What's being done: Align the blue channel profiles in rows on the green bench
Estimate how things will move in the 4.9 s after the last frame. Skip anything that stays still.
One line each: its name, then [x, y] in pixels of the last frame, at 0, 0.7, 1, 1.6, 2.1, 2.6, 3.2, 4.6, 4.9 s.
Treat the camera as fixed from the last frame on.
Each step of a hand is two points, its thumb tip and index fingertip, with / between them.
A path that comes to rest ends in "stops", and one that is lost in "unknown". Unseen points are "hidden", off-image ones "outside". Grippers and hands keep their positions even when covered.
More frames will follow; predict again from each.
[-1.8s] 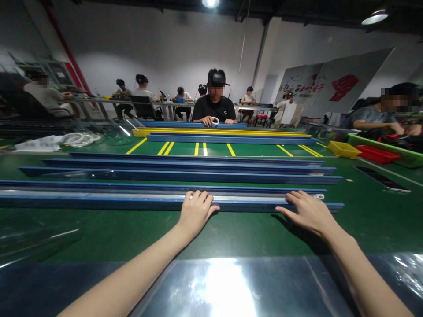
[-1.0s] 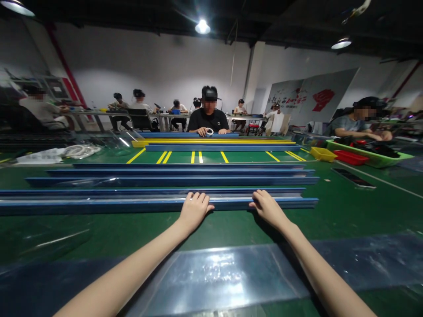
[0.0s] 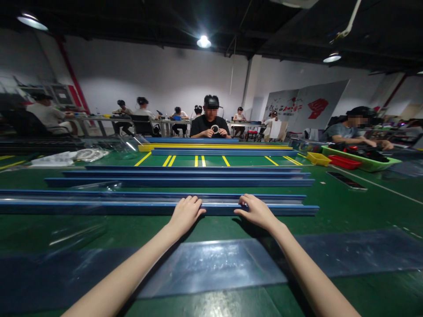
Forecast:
long blue channel profile: [159, 204] [160, 206] [158, 208] [154, 212] [152, 214] [152, 216] [147, 216] [146, 223] [145, 223]
clear plastic sleeve: [83, 218] [90, 212] [87, 215] [82, 219] [79, 222] [78, 223] [72, 229] [69, 233] [69, 232]
left hand: [204, 210]/[200, 208] [203, 212]/[199, 209] [202, 213]/[199, 210] [199, 216]/[196, 214] [198, 217]/[195, 215] [198, 218]/[195, 217] unknown
right hand: [237, 210]/[241, 208] [236, 209]/[238, 210] [236, 211]/[238, 211] [236, 213]/[237, 214] [234, 213]/[236, 214] [233, 216]/[236, 216] [233, 219]/[235, 217] [235, 212]/[238, 222] [234, 210]/[238, 221]

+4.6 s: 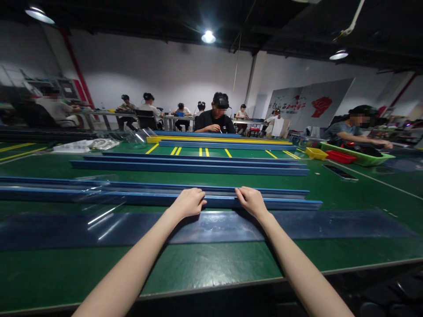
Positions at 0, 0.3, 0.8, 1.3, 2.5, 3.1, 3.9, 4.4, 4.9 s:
long blue channel profile: [162, 195] [161, 196] [163, 197] [162, 195] [162, 196] [166, 195] [175, 195] stops
clear plastic sleeve: [106, 195] [105, 195] [108, 195] [108, 194] [107, 193] [116, 193] [125, 194] stops
right hand: [236, 190]/[239, 200] [236, 189]/[239, 199] [235, 189]/[239, 200] [236, 189]/[240, 200] [217, 188]/[221, 195] [229, 185]/[233, 195] [246, 185]/[249, 196] stops

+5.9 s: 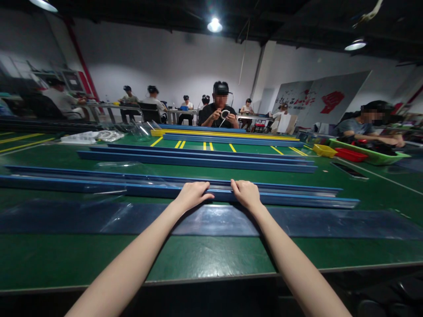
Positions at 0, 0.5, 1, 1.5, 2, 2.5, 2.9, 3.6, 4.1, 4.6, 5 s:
long blue channel profile: [179, 188] [183, 188] [189, 188] [191, 189] [191, 189] [191, 190] [192, 190] [192, 189] [192, 189] [193, 189] [202, 189]
clear plastic sleeve: [132, 188] [138, 186] [146, 183] [150, 184] [150, 184] [151, 185] [155, 183] [155, 183] [157, 182] [158, 182] [165, 182]
right hand: [231, 182]/[234, 191] [244, 179]/[246, 190] [261, 181]/[261, 191] [251, 182]/[255, 190] [237, 183]/[238, 191] [236, 183]/[238, 191] [236, 183]/[238, 191] [237, 183]/[239, 192] [236, 183]/[238, 191] [238, 180]/[240, 190] [253, 180]/[253, 188]

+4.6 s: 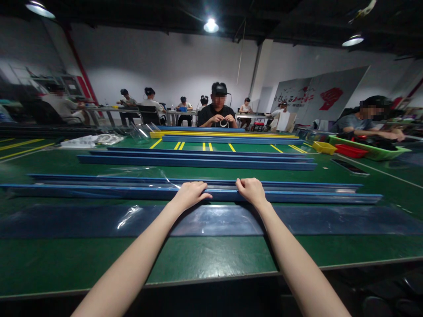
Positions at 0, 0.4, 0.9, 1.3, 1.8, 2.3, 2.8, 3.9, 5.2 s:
long blue channel profile: [193, 190] [202, 190] [206, 190] [205, 190] [201, 190] [203, 190] [203, 190] [220, 190] [220, 190]
clear plastic sleeve: [157, 184] [165, 183] [168, 184] [169, 184] [170, 183] [171, 182] [172, 183] [179, 185] [178, 185]
right hand: [238, 179]/[240, 190] [252, 179]/[253, 187] [256, 179]/[257, 188] [255, 179]/[256, 188] [248, 179]/[249, 188] [231, 180]/[233, 188] [234, 179]/[236, 187] [254, 179]/[254, 187] [248, 180]/[252, 189]

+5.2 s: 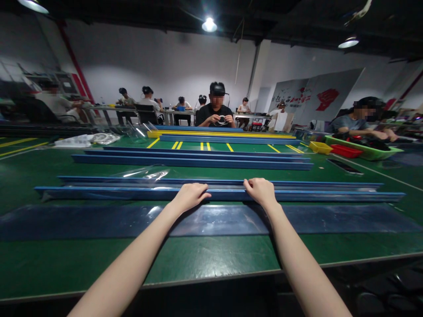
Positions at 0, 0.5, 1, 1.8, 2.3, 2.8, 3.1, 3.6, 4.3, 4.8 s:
long blue channel profile: [217, 190] [219, 191] [219, 190] [237, 191] [236, 191] [237, 191] [237, 191] [238, 191] [240, 191] [252, 191]
clear plastic sleeve: [175, 185] [175, 186] [176, 186] [196, 188] [199, 189] [205, 190] [208, 190] [211, 190] [216, 191] [226, 191]
right hand: [246, 180]/[249, 188] [235, 180]/[237, 188] [236, 179]/[238, 188] [260, 180]/[261, 187] [260, 180]/[260, 187] [260, 178]/[259, 185] [259, 178]/[259, 186] [248, 178]/[251, 187] [225, 193]/[233, 196] [242, 190]/[248, 193]

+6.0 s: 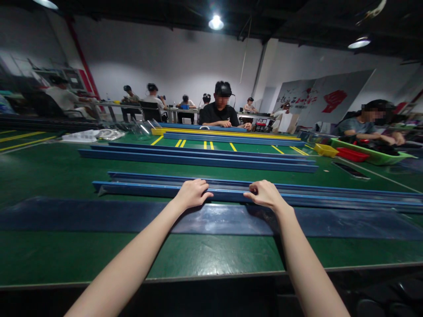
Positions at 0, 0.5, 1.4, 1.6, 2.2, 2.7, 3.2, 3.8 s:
right hand: [244, 193]/[253, 197] [237, 192]/[248, 196] [228, 196]/[229, 191] stops

